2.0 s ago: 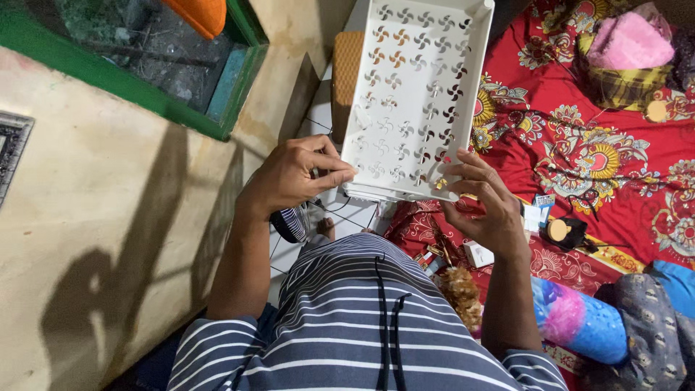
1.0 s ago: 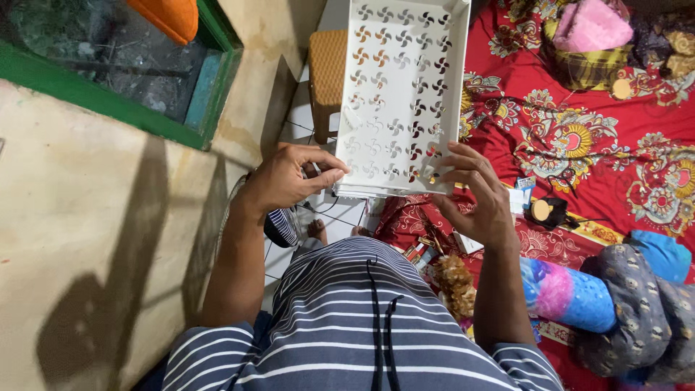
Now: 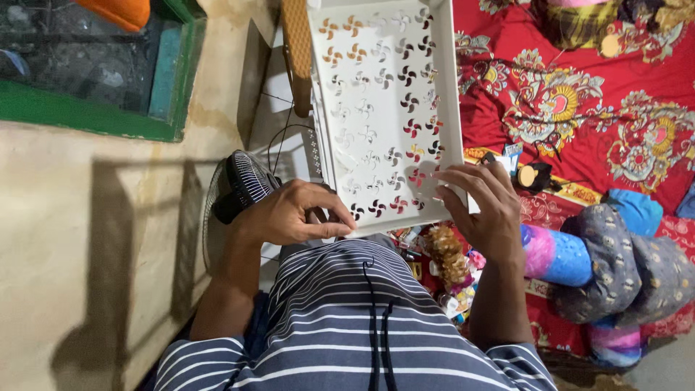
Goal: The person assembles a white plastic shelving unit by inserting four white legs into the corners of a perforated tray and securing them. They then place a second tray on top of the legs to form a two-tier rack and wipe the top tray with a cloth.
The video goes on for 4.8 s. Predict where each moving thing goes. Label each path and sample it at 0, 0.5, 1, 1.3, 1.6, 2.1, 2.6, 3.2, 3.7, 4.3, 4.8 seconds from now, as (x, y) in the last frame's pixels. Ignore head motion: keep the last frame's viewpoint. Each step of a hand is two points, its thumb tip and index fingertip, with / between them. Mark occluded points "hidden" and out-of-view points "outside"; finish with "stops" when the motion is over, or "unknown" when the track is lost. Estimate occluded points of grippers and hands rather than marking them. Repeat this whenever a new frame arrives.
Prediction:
white plastic tiered rack: (384, 117) (377, 116) (389, 109) (387, 99) (383, 96) (376, 97) (365, 85) (348, 71) (350, 62) (348, 64) (340, 57)
small white plastic hook: hidden (447, 212) (438, 198) (429, 195) (427, 187) (422, 193) (426, 167) (438, 134) hidden hidden hidden
left hand: (348, 233)/(354, 223) (352, 235)/(361, 216) (376, 223)/(367, 196) (380, 215)/(368, 192) (380, 213)/(368, 187) (367, 213)/(359, 184) (428, 191)/(431, 166) (436, 146)/(442, 131) (441, 139)/(451, 117) (429, 139)/(434, 117) (432, 130)/(429, 113)
right hand: (440, 189)/(444, 174) (457, 213)/(468, 204) (437, 207)/(450, 195) (434, 202)/(437, 191) (441, 193)/(435, 191) (435, 190)/(426, 190) (441, 168)/(432, 168) (445, 129)/(437, 137) (455, 128)/(445, 128) (437, 133)/(439, 133) (411, 141)/(416, 142)

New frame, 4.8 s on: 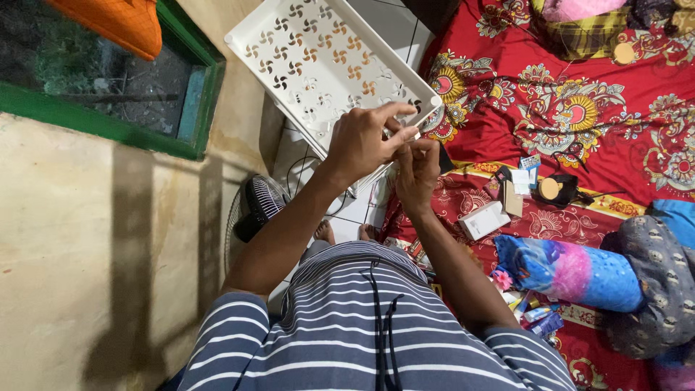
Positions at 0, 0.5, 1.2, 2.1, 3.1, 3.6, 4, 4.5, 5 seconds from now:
white plastic tiered rack: (331, 76) (337, 75) (334, 77) (347, 94) (351, 97) (343, 97) stops
small white plastic hook: hidden hidden hidden (428, 157) (439, 173) (419, 185) hidden hidden hidden
left hand: (415, 130)/(412, 116) (424, 130)/(422, 119) (428, 129)/(420, 125) (335, 140)/(327, 126) (424, 172)/(431, 154) (412, 165)/(422, 150) (409, 152)/(417, 145) (404, 150)/(412, 140) (395, 155)/(411, 139)
right hand: (406, 146)/(411, 147) (421, 136)/(428, 130) (419, 142)/(426, 141) (435, 171)/(438, 165) (415, 195)/(432, 182) (430, 192)/(435, 179) (405, 199)/(404, 187) (405, 189)/(400, 178) (409, 184)/(403, 170)

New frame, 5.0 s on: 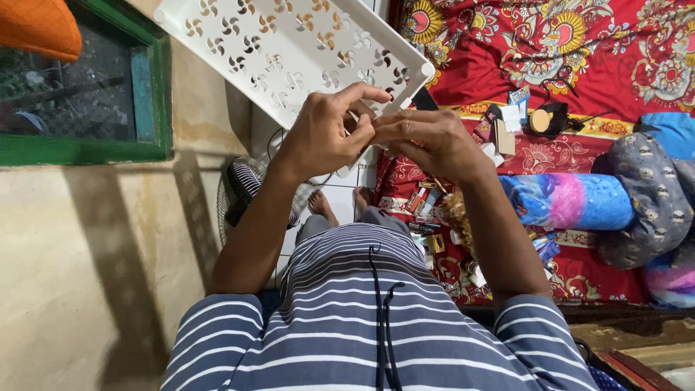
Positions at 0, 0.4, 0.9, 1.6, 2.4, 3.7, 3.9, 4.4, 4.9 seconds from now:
white plastic tiered rack: (293, 52) (293, 54) (294, 53) (291, 51) (294, 49) (293, 50) (294, 49) (287, 54) (280, 59)
left hand: (367, 119)/(383, 98) (365, 120)/(381, 95) (365, 130)/(383, 100) (376, 118)/(381, 107) (376, 111)/(383, 107) (386, 114)/(387, 112) (385, 116)/(387, 112) (380, 120)/(383, 106) (377, 117)/(380, 104)
right hand: (386, 149)/(377, 135) (385, 146)/(378, 139) (371, 155)/(372, 141) (388, 131)/(395, 121) (380, 129)/(382, 117) (385, 134)/(389, 125) (384, 133)/(391, 127) (380, 134)/(386, 125) (374, 130)/(383, 124)

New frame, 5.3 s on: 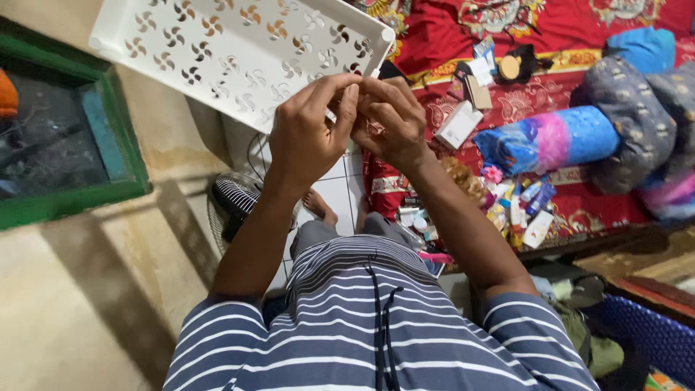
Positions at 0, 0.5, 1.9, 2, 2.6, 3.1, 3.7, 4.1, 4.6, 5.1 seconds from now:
white plastic tiered rack: (241, 49) (260, 49) (269, 43) (280, 46) (277, 29) (281, 23) (288, 34) (295, 44) (316, 27) (334, 23)
left hand: (351, 90)/(353, 76) (279, 108)/(208, 84) (235, 135)/(171, 113) (229, 132)/(166, 100) (166, 107)/(119, 43) (177, 111)/(127, 64) (143, 85)/(109, 50) (133, 73)/(129, 35) (181, 103)/(206, 90) (238, 133)/(245, 113)
right hand: (351, 114)/(364, 102) (373, 43)/outside (404, 29)/outside (423, 4)/outside (396, 54)/(386, 62) (410, 32)/(396, 46) (416, 57)/(392, 55) (393, 103)/(380, 81) (388, 105)/(396, 80) (317, 132)/(312, 117)

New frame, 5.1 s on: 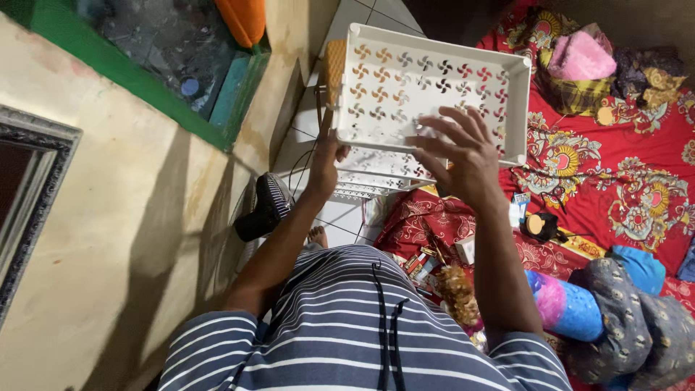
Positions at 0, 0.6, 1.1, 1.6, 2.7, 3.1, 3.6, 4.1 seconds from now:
white plastic tiered rack: (424, 104) (439, 114) (435, 121) (434, 123) (389, 116) (378, 119) (379, 113) (379, 113)
left hand: (330, 138)/(341, 128) (357, 166)/(372, 175) (356, 176)/(368, 181) (350, 177)/(364, 173) (295, 146)/(293, 138) (282, 132)/(291, 115) (366, 218)/(364, 213) (380, 221)/(379, 213)
right hand: (410, 153)/(410, 141) (361, 172)/(369, 162) (345, 165)/(354, 165) (334, 155)/(350, 159) (451, 192)/(456, 191) (462, 206)/(466, 201) (427, 215)/(428, 208) (376, 229)/(381, 221)

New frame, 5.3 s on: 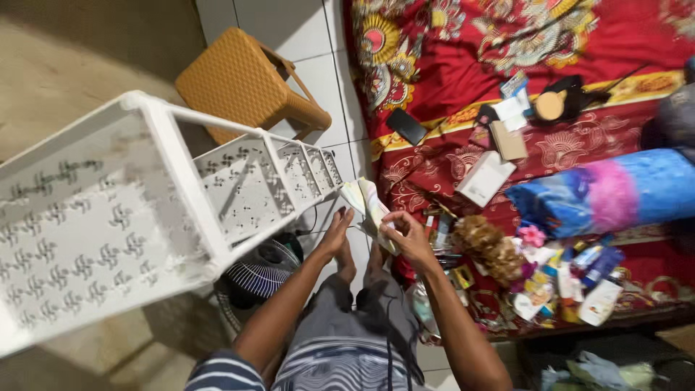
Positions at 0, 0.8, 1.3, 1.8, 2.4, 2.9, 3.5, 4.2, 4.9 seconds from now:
white plastic tiered rack: (152, 212) (152, 212) (152, 212) (152, 212) (152, 212) (151, 187) (160, 187) (176, 185) (201, 176)
colorful striped cloth: (369, 209) (331, 239) (350, 280) (360, 265) (322, 260) (277, 234) (296, 229) (283, 252) (301, 292)
left hand: (351, 212)/(350, 210) (330, 244)/(309, 212) (345, 312)/(314, 254) (308, 290)/(279, 244) (323, 269)/(317, 221) (260, 249)/(235, 220) (263, 232)/(251, 227) (285, 256)/(269, 245) (298, 266)/(287, 253)
right hand: (382, 228)/(385, 221) (365, 330)/(357, 260) (391, 242)/(382, 238) (459, 229)/(385, 208) (338, 294)/(365, 226) (295, 240)/(266, 218) (303, 207)/(301, 194) (305, 243)/(298, 222) (319, 292)/(314, 228)

